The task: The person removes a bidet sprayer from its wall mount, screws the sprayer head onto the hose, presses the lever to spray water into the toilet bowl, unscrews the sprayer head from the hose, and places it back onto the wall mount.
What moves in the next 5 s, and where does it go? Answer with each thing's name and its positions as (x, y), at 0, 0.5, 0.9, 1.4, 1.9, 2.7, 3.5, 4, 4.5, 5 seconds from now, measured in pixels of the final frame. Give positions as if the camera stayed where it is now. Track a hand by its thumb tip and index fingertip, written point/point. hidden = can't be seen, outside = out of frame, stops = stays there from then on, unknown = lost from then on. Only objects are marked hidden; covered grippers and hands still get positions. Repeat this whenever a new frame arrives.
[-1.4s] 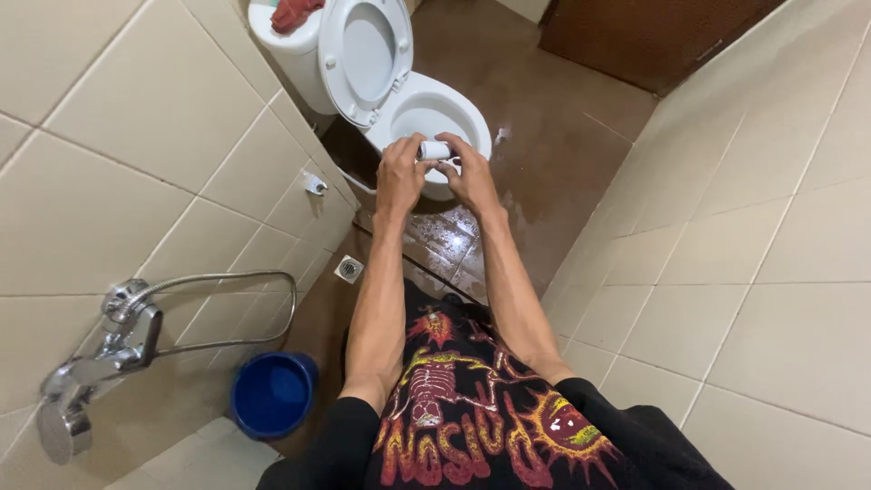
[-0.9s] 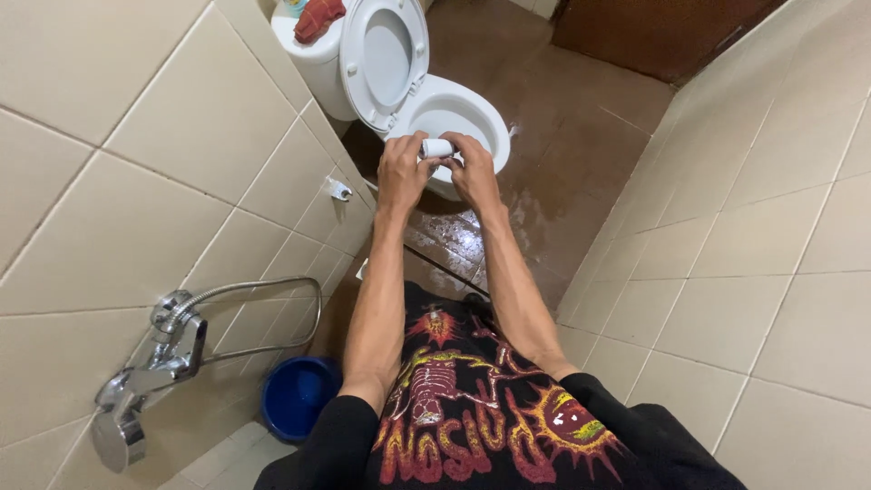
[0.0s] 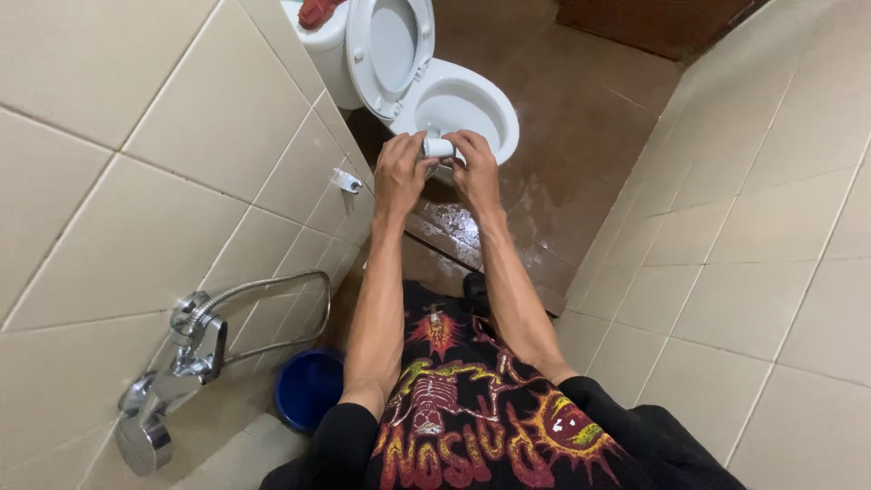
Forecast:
white and chrome bidet sprayer: (437, 147) (435, 145) (433, 143) (428, 154) (406, 178) (357, 209) (345, 209) (345, 202) (345, 195) (349, 191)
left hand: (430, 157)/(423, 131) (431, 157)/(420, 129) (432, 157)/(419, 131) (427, 167)/(411, 144) (408, 191)/(391, 173) (360, 221)/(336, 204) (345, 223)/(330, 205) (348, 215)/(329, 197) (346, 208)/(333, 190) (351, 203)/(337, 187)
right hand: (452, 159)/(446, 137) (451, 157)/(444, 133) (443, 153)/(439, 130) (438, 163)/(432, 138) (421, 185)/(410, 164) (372, 218)/(355, 193) (363, 211)/(348, 196) (361, 203)/(344, 191) (358, 195)/(344, 184) (360, 191)/(347, 180)

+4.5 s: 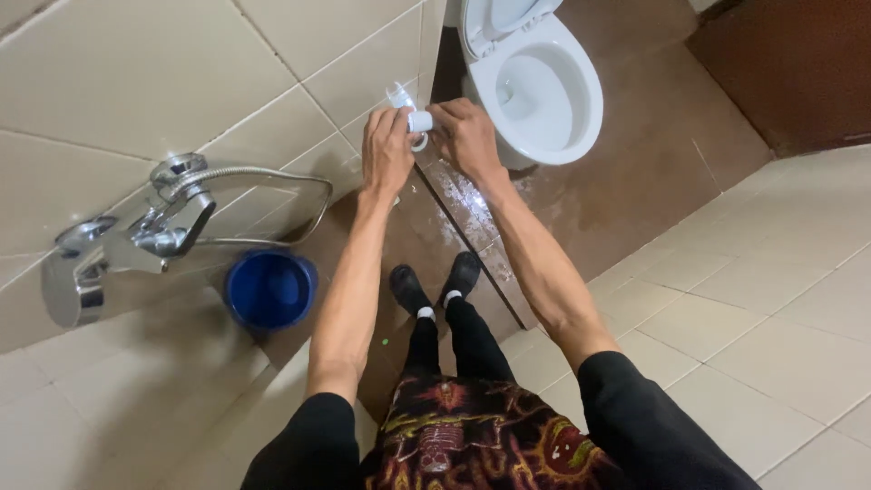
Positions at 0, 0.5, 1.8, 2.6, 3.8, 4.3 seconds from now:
white and chrome bidet sprayer: (421, 121) (422, 116) (423, 114) (416, 103) (432, 141) (432, 141)
left hand: (413, 136)/(411, 109) (414, 129)/(409, 102) (416, 129)/(411, 108) (411, 140)/(401, 101) (514, 199)/(515, 170) (594, 140)/(608, 98)
right hand: (435, 129)/(427, 108) (435, 124)/(429, 104) (433, 122)/(428, 102) (430, 122)/(425, 88) (585, 197)/(648, 155) (665, 145)/(759, 93)

